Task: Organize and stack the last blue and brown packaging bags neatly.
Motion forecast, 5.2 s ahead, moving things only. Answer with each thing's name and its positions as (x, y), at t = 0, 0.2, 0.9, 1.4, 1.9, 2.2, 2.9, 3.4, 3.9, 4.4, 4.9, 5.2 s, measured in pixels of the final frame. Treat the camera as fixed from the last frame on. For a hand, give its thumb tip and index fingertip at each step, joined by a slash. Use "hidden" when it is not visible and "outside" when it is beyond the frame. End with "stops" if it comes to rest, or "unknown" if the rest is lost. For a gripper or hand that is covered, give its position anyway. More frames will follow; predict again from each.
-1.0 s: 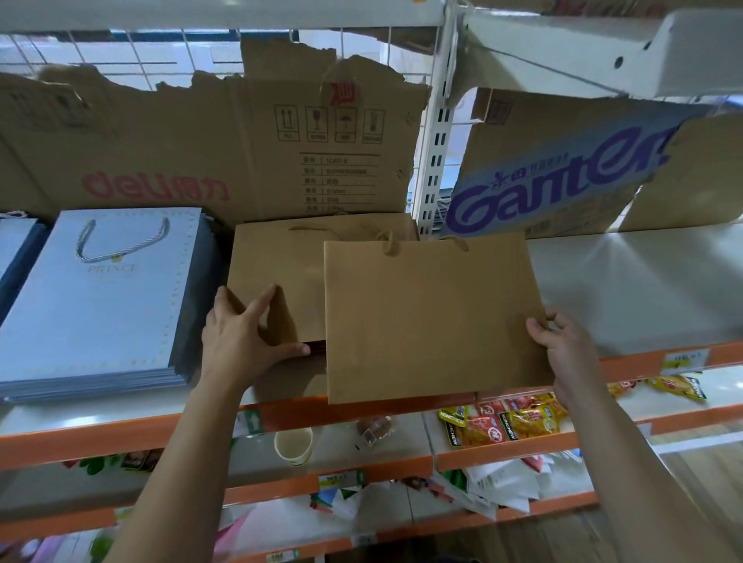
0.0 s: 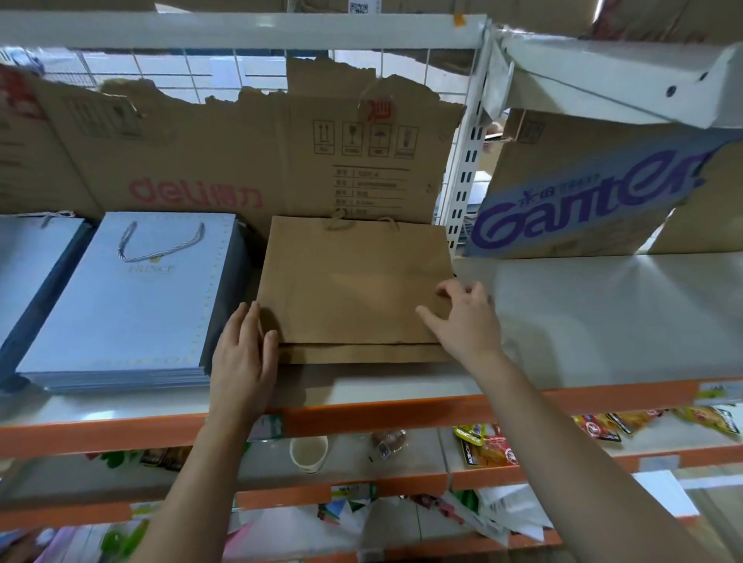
brown paper bag: (354, 281) (356, 283) (353, 277) (358, 285) (356, 279) (356, 281) (359, 285) (369, 284) stops
stack of brown paper bags: (354, 304) (356, 305) (354, 297) (359, 301) (356, 297) (357, 298) (361, 301) (369, 297) stops
stack of light blue gift bags: (137, 296) (137, 296) (137, 296) (137, 296) (137, 296) (137, 296) (137, 296) (137, 296) (144, 291) (136, 289) (120, 292) (120, 292)
stack of light blue gift bags: (29, 284) (29, 284) (29, 284) (29, 284) (29, 284) (29, 284) (29, 284) (29, 284) (29, 284) (29, 284) (29, 284) outside
left hand: (273, 331)/(256, 304) (265, 330)/(248, 306) (256, 330)/(243, 310) (269, 331)/(243, 305) (296, 341)/(248, 296) (296, 343)/(255, 310) (283, 321)/(252, 313) (124, 307)/(96, 289) (94, 314)/(62, 332) (79, 308)/(67, 323) outside outside
right hand: (418, 308)/(437, 291) (414, 329)/(435, 292) (399, 345)/(424, 302) (417, 352)/(444, 309) (418, 356)/(441, 312) (421, 351)/(444, 312) (432, 314)/(443, 289) (309, 296)/(299, 282) (191, 327)/(221, 317) (173, 319)/(203, 276) outside/(24, 293) outside/(37, 312)

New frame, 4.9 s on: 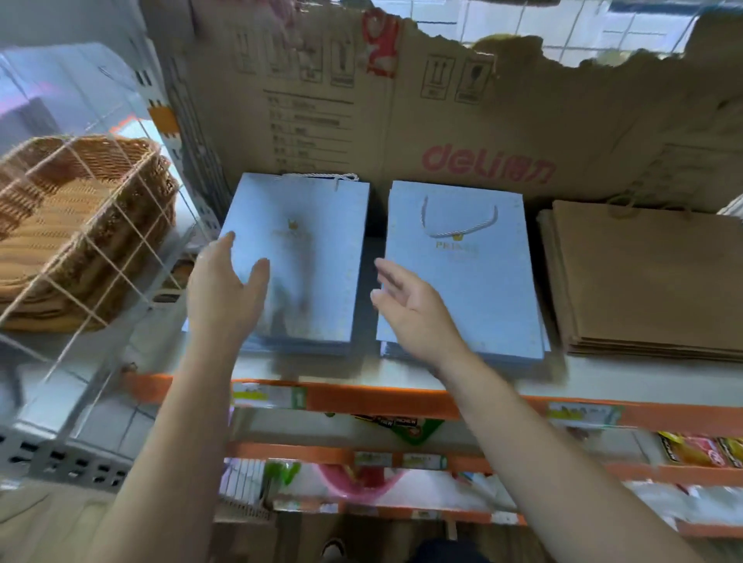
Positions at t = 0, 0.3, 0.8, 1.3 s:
left hand: (261, 257)/(240, 236) (246, 275)/(237, 272) (253, 279)/(247, 274) (377, 278)/(358, 230)
right hand: (378, 295)/(380, 263) (331, 285)/(348, 277) (341, 282)/(373, 261) (496, 291)/(506, 267)

